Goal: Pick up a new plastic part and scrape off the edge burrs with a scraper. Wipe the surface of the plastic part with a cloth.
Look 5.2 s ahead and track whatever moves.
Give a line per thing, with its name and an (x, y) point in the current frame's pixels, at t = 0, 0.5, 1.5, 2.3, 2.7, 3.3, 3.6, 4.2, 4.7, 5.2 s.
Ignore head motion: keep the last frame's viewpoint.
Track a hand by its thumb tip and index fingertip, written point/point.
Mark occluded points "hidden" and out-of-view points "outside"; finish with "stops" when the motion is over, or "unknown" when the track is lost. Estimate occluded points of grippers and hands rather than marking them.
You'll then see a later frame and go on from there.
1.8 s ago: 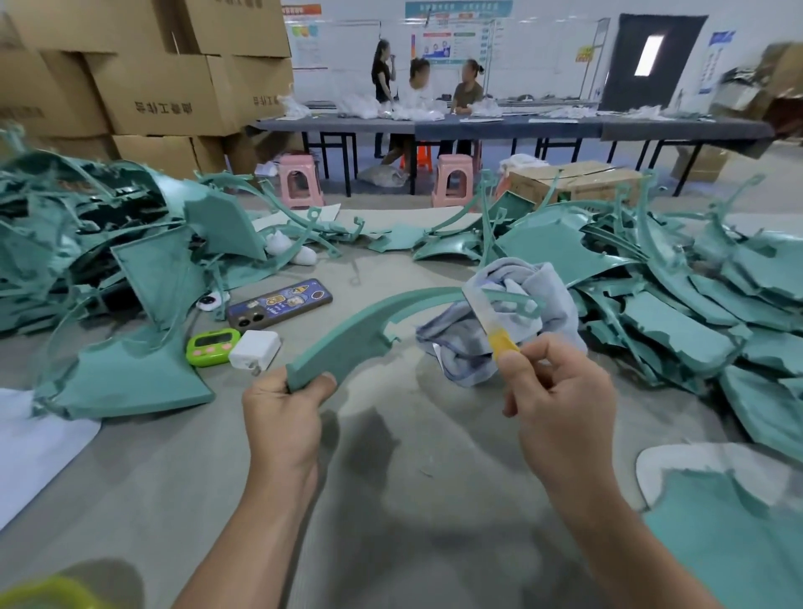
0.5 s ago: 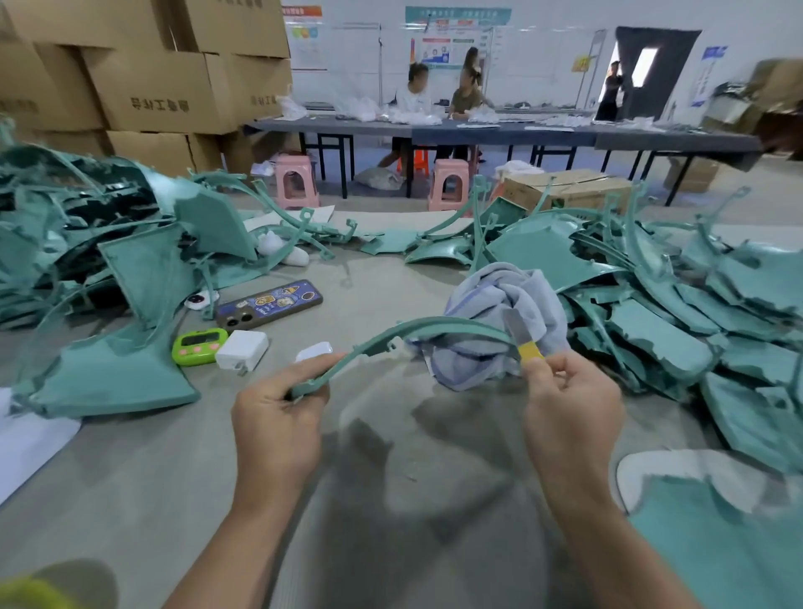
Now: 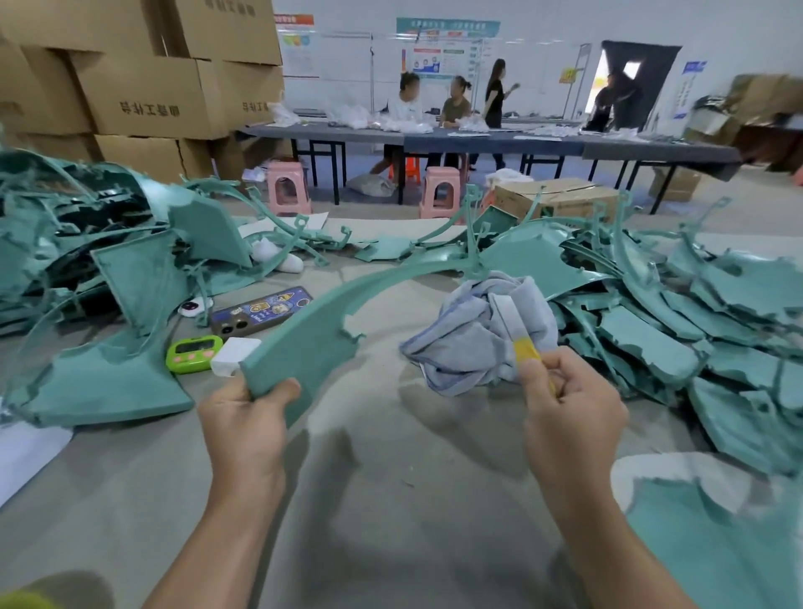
teal plastic part with curved arm: (307, 345) (361, 352) (370, 378) (378, 404) (408, 361) (250, 296) (380, 343) (384, 347) (381, 345) (330, 320)
yellow-handled scraper blade: (523, 347) (523, 347) (471, 362) (437, 389) (495, 346) (531, 332) (458, 366) (474, 359) (443, 379) (447, 465)
left hand: (299, 380)/(288, 351) (318, 392)/(324, 372) (335, 402)/(365, 371) (365, 411)/(365, 380) (346, 372)/(280, 324) (238, 332)/(226, 314) (350, 402)/(374, 347) (343, 407)/(368, 353) (341, 404)/(361, 347) (312, 357)/(325, 361)
right hand: (530, 361)/(530, 382) (523, 360)/(516, 384) (471, 363)/(478, 397) (442, 399)/(437, 396) (482, 364)/(476, 364) (528, 346)/(513, 357) (453, 378)/(459, 410) (476, 370)/(475, 399) (446, 393)/(446, 422) (451, 439)/(479, 460)

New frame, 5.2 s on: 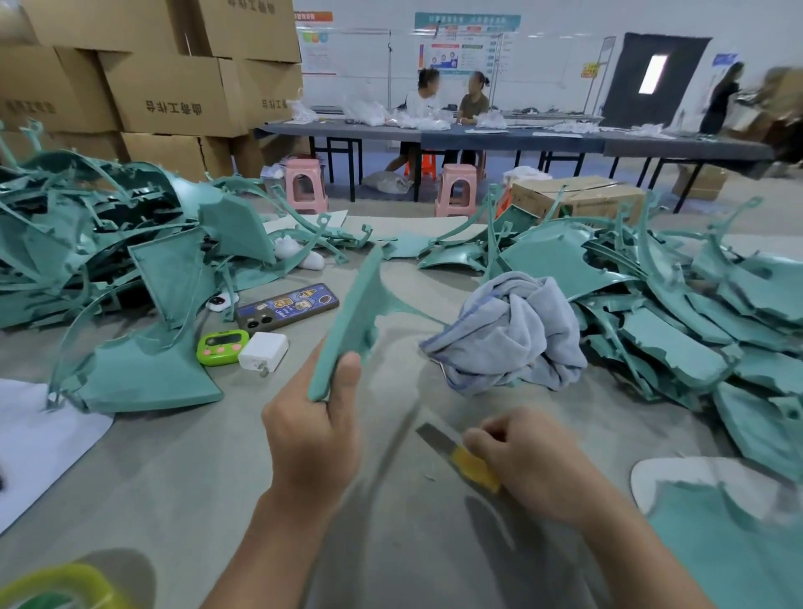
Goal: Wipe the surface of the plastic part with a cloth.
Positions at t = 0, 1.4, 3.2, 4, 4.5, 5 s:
teal plastic part with curved arm: (358, 316) (353, 395) (356, 417) hidden hidden (324, 268)
yellow-handled scraper blade: (467, 461) hidden hidden hidden hidden (481, 495)
grey-blue cloth: (508, 333) (485, 352) (430, 314) (353, 262) (375, 295) (390, 316)
left hand: (341, 352)/(352, 356) (337, 357)/(363, 364) (374, 364)/(400, 353) unknown
right hand: (471, 436)/(499, 457) (383, 357)/(383, 311) (361, 348)/(361, 379) (322, 391)/(308, 363) unknown

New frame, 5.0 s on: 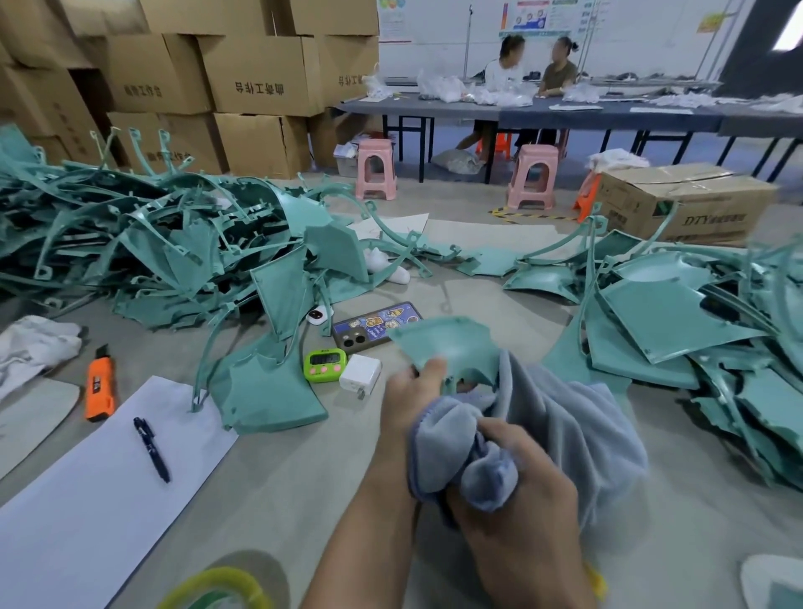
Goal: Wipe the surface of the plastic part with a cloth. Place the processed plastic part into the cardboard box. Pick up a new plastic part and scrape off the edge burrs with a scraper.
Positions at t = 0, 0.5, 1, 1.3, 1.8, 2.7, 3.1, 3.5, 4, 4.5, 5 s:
teal plastic part with curved arm: (449, 348) (368, 362) (328, 310) (581, 382) (775, 453) outside hidden hidden hidden hidden hidden
grey-blue cloth: (533, 439) (510, 440) (535, 439) (604, 477) stops
teal plastic part with curved arm: (787, 598) (787, 598) (787, 598) (787, 598) (787, 598) (787, 598) (787, 598) (787, 598) (787, 598) outside outside
left hand: (441, 365)/(445, 378) (363, 381)/(367, 369) (319, 345)/(330, 362) (532, 445)/(548, 402) (549, 541)/(573, 522) outside outside outside (554, 443)/(559, 415) (607, 486)/(573, 418) (680, 552)/(653, 472)
right hand: (447, 438)/(456, 441) (542, 476)/(549, 463) (573, 454)/(599, 403) (522, 394)/(503, 408) (682, 453)/(690, 439) outside outside outside (767, 511)/(753, 484) outside/(787, 577) (786, 560)/outside

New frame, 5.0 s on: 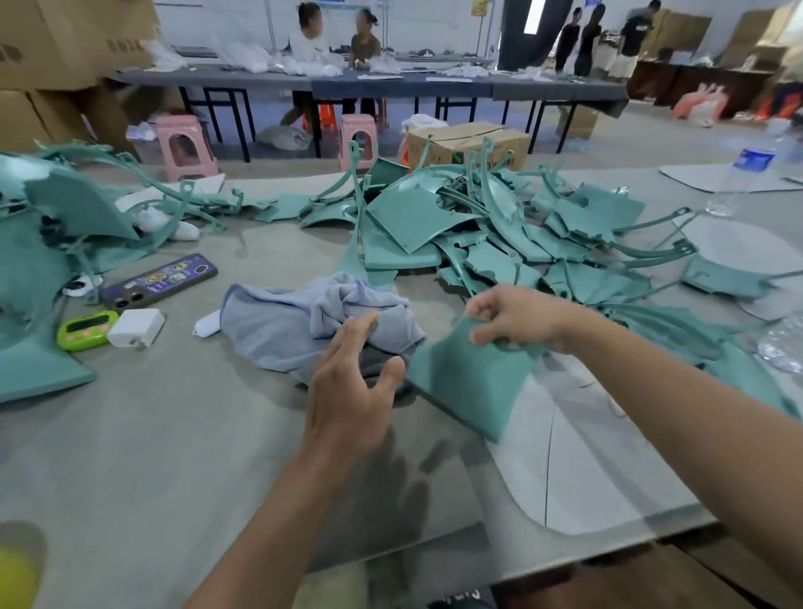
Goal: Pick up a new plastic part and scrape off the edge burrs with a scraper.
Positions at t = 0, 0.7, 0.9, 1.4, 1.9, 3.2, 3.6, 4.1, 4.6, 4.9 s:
yellow-handled scraper blade: (345, 407) (345, 407) (345, 407) (359, 345) (361, 385) (330, 325) (347, 313) (350, 307) (342, 306) (351, 298)
teal plastic part with curved arm: (474, 374) (183, 341) (237, 376) (260, 344) (245, 347) (283, 368) (286, 365) (284, 363) (277, 355) (288, 360)
left hand: (396, 357)/(376, 311) (162, 340)/(154, 317) (211, 355)/(227, 342) (235, 327)/(262, 331) (220, 330)/(246, 336) (234, 325)/(259, 356) (243, 322)/(272, 339) (256, 328)/(283, 358) stops
right hand: (473, 346)/(483, 340) (378, 343)/(384, 368) (340, 406)/(350, 392) (370, 334)/(370, 348) (369, 371)/(370, 386) (335, 326)/(342, 353) (352, 316)/(351, 338) (353, 313)/(346, 338) (347, 314)/(339, 336) (352, 307)/(346, 328)

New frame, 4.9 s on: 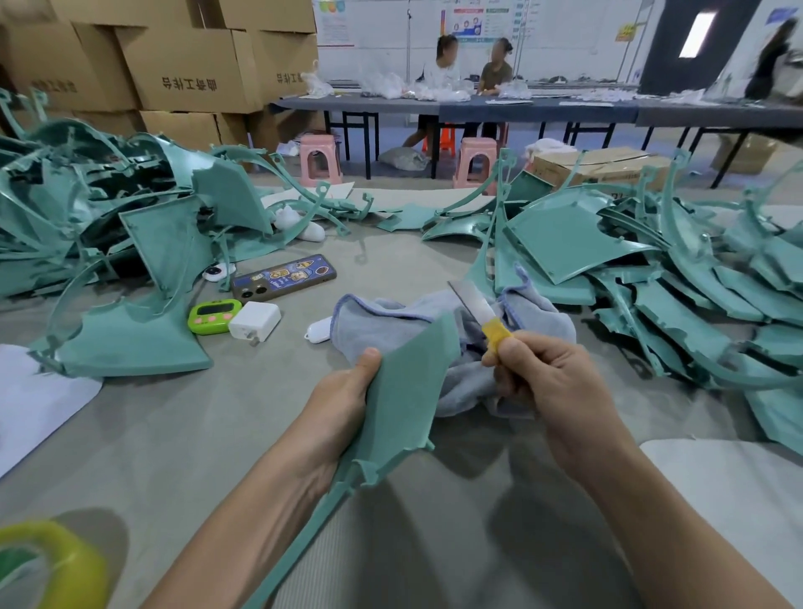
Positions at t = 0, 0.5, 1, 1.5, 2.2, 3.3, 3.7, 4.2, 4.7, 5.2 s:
yellow-handled scraper blade: (494, 330) (499, 335) (448, 368) (446, 379) (446, 363) (436, 401) (457, 361) (477, 351) (449, 390) (451, 390)
teal plastic part with curved arm: (404, 393) (391, 377) (376, 363) (386, 365) (388, 372) (368, 354) (357, 350) (400, 379) (383, 414) (357, 397)
left hand: (376, 347)/(399, 387) (354, 342)/(378, 380) (341, 335)/(362, 382) (344, 335)/(360, 371) (339, 330)/(354, 368) (322, 329)/(340, 363) (302, 331)/(325, 362) (346, 359)/(355, 367) (370, 351)/(371, 361) (332, 343)/(336, 355)
right hand: (494, 342)/(485, 369) (502, 349)/(488, 373) (457, 386)/(440, 391) (451, 388)/(434, 386) (455, 376)/(443, 392) (446, 406)/(437, 418) (452, 380)/(436, 388) (472, 369)/(456, 377) (452, 404)/(437, 411) (463, 398)/(462, 416)

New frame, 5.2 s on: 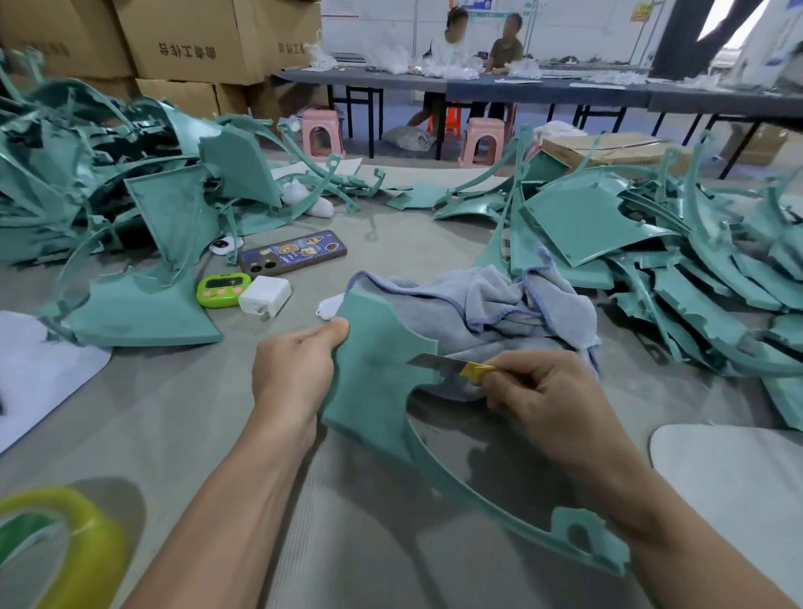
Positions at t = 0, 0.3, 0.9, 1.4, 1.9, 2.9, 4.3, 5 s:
yellow-handled scraper blade: (470, 369) (476, 362) (477, 367) (480, 363) (474, 364) (566, 307) (536, 305) (510, 313)
teal plastic part with curved arm: (374, 374) (374, 378) (373, 381) (371, 374) (369, 373) (384, 338) (356, 298) (356, 304)
left hand: (350, 319)/(352, 332) (356, 321)/(355, 334) (353, 321)/(352, 324) (345, 321)/(345, 323) (341, 322)/(343, 322) (354, 352)/(351, 311) (340, 310)/(340, 290) (338, 308)/(332, 287)
right hand: (482, 378)/(482, 395) (487, 370)/(483, 389) (485, 374)/(482, 395) (488, 373)/(484, 392) (480, 373)/(475, 391) (559, 319)/(555, 327) (534, 326)/(535, 346) (525, 325)/(522, 349)

